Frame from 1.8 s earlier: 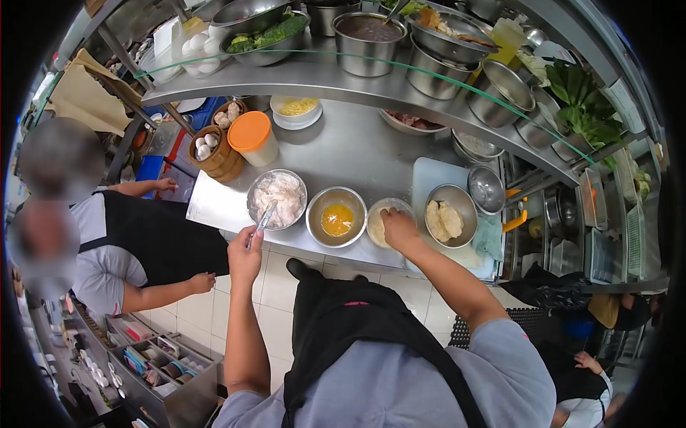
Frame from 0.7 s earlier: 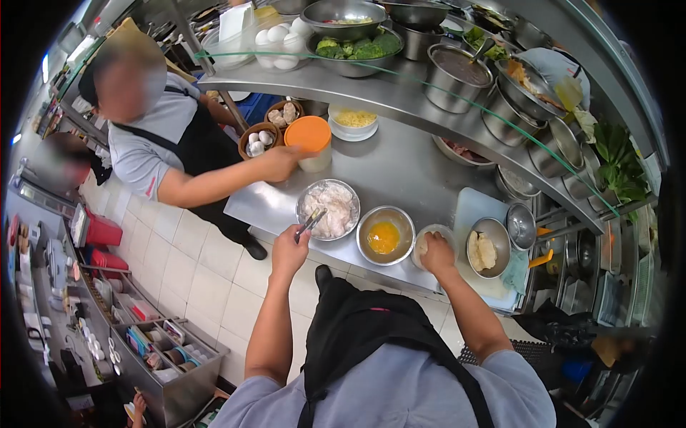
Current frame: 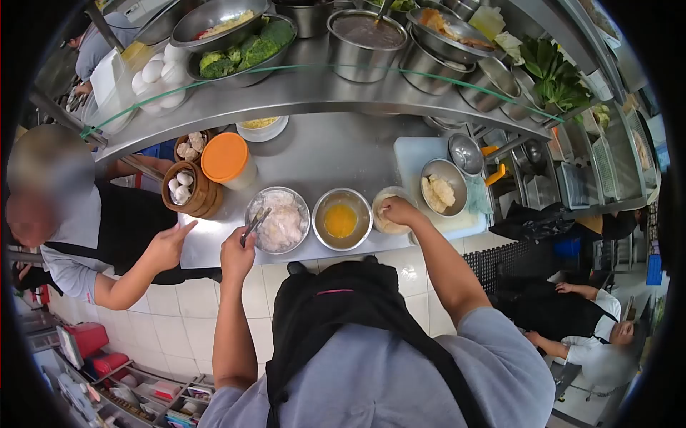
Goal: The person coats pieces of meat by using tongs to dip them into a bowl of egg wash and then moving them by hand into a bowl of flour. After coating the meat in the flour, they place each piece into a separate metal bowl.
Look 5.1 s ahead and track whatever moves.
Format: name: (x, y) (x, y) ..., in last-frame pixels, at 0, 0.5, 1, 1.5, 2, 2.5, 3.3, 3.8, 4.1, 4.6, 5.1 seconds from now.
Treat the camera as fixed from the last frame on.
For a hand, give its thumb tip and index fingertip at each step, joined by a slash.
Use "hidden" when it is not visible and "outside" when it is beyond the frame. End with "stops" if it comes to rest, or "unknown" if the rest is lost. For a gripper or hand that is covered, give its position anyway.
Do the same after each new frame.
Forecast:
metal tongs: (255, 224) (264, 225) (265, 234) (265, 236) (265, 232) (270, 231) (269, 234) (273, 234) (273, 235) (265, 235) (268, 229)
left hand: (254, 236)/(250, 232) (266, 234)/(261, 232) (269, 243)/(260, 241) (268, 247)/(259, 243) (270, 241)/(263, 238) (274, 239)/(268, 236) (272, 245)/(264, 241) (277, 244)/(269, 240) (277, 245)/(270, 241) (268, 244)/(261, 240) (272, 239)/(264, 236)
right hand: (384, 214)/(381, 209) (386, 219)/(388, 207) (389, 202)/(386, 201) (385, 217)/(386, 197) (380, 218)/(380, 211) (384, 220)/(382, 211) (393, 216)/(390, 206) (386, 215)/(388, 211) (390, 210)/(390, 209) (392, 204)/(395, 202) (387, 220)/(386, 209)

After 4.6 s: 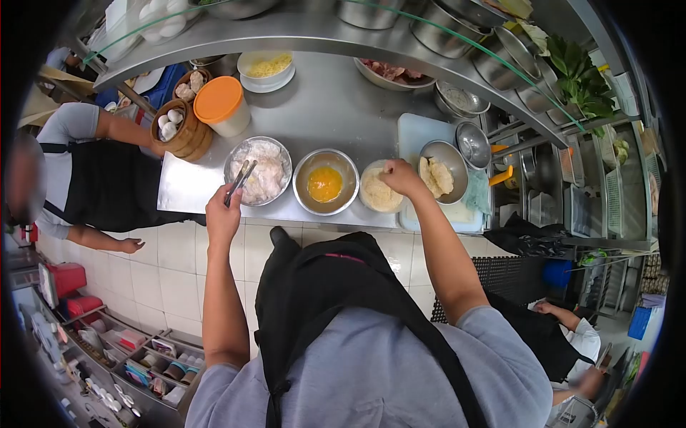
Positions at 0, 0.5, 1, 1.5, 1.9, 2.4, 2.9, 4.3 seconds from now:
piece of meat: (377, 185) (373, 186) (379, 188) (380, 188) (381, 187) (375, 187) (380, 185) (435, 161)
right hand: (383, 176)/(387, 175) (375, 192)/(376, 182) (387, 183)/(386, 178) (378, 195)/(383, 177) (394, 178)/(395, 173) (380, 191)/(383, 176) (387, 190)/(390, 183) (445, 162)/(447, 155)

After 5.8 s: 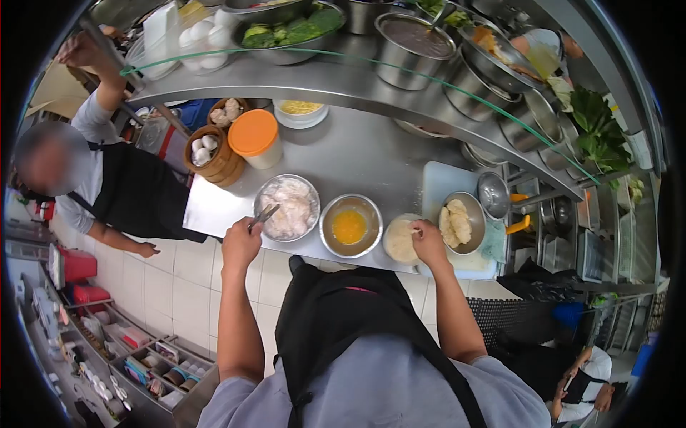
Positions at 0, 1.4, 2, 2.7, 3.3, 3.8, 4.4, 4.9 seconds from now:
metal tongs: (264, 215) (274, 180) (292, 181) (292, 211) (291, 202) (312, 200) (338, 227) (345, 227)
piece of meat: hidden hidden hidden hidden (304, 198) (336, 192) (359, 227) (359, 226)
left hand: (259, 226)/(255, 224) (265, 185)/(268, 179) (283, 185)/(285, 182) (284, 222)/(287, 209) (285, 209)/(285, 205) (300, 212)/(300, 202) (331, 228)/(328, 230) (343, 237)/(335, 235)
right hand: (417, 234)/(414, 228) (402, 235)/(402, 227) (414, 236)/(414, 229) (429, 236)/(426, 228) (422, 244)/(420, 236) (424, 245)/(422, 238) (429, 249)/(428, 241) (420, 241)/(418, 233)

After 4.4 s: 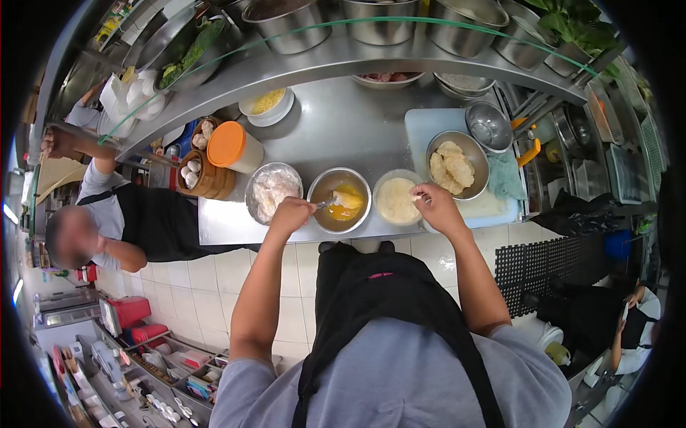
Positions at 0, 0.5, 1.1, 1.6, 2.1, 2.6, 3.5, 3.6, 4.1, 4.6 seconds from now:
metal tongs: (323, 204) (329, 203) (316, 198) (329, 196) (337, 195) (334, 193) (327, 191) stops
piece of meat: (344, 199) (342, 198) (336, 198) (343, 193) (348, 195) (343, 190) (340, 180) (334, 175) (334, 181) (335, 175)
left hand: (314, 208)/(315, 210) (328, 213)/(321, 213) (312, 206)/(304, 208) (324, 202)/(321, 203) (335, 199)/(327, 197) (326, 200)/(320, 196) stops
right hand: (419, 202)/(416, 194) (405, 197)/(402, 188) (412, 194)/(408, 187) (408, 196)/(403, 187) (405, 198)/(401, 190) (405, 200)/(401, 192) (399, 212)/(396, 181) (398, 212)/(394, 185) (403, 206)/(394, 188) (403, 203)/(393, 183)

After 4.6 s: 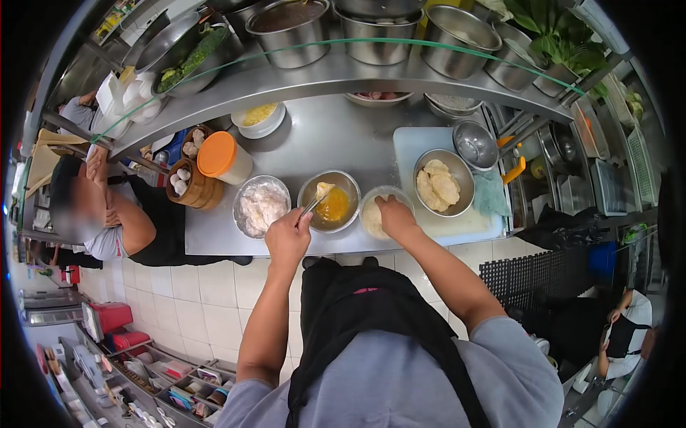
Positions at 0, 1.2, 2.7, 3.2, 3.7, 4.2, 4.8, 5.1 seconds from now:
metal tongs: (312, 207) (329, 207) (289, 217) (295, 216) stops
piece of meat: (324, 190) (378, 214) stops
left hand: (311, 215)/(306, 214) (327, 215)/(321, 214) (289, 226)/(285, 224) stops
right hand: (389, 219)/(380, 200) (382, 216)/(383, 202) (391, 206)/(387, 198) (376, 212)/(374, 210) (380, 216)/(378, 202) (380, 214)/(381, 210) (387, 207)/(385, 197) (380, 216)/(383, 216)

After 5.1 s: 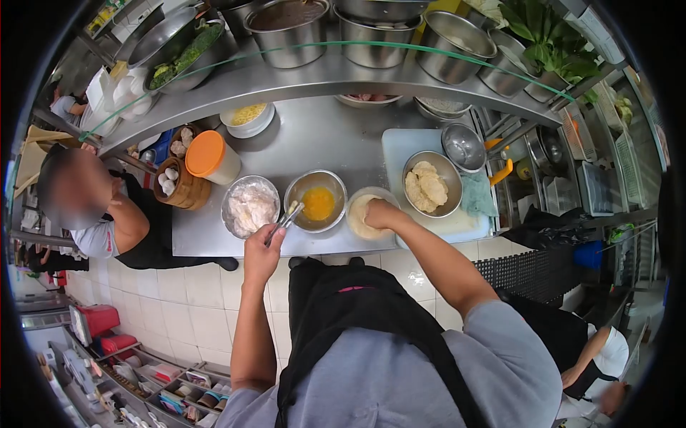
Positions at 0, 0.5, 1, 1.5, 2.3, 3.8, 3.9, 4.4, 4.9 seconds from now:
metal tongs: (284, 221) (288, 218) (286, 224) (286, 224) (293, 224) hidden (227, 228) (228, 224) (221, 226)
piece of meat: (364, 212) (359, 213) (359, 213) (360, 213) hidden (360, 213) (361, 214) (396, 191) (415, 188)
right hand: (369, 217)/(371, 217) (370, 219)/(371, 210) (369, 212)/(370, 209) (370, 216)/(369, 199) (363, 219)/(365, 215) (371, 217)/(371, 202) (372, 214)/(370, 201) (400, 193)/(400, 185) (417, 188)/(420, 185)

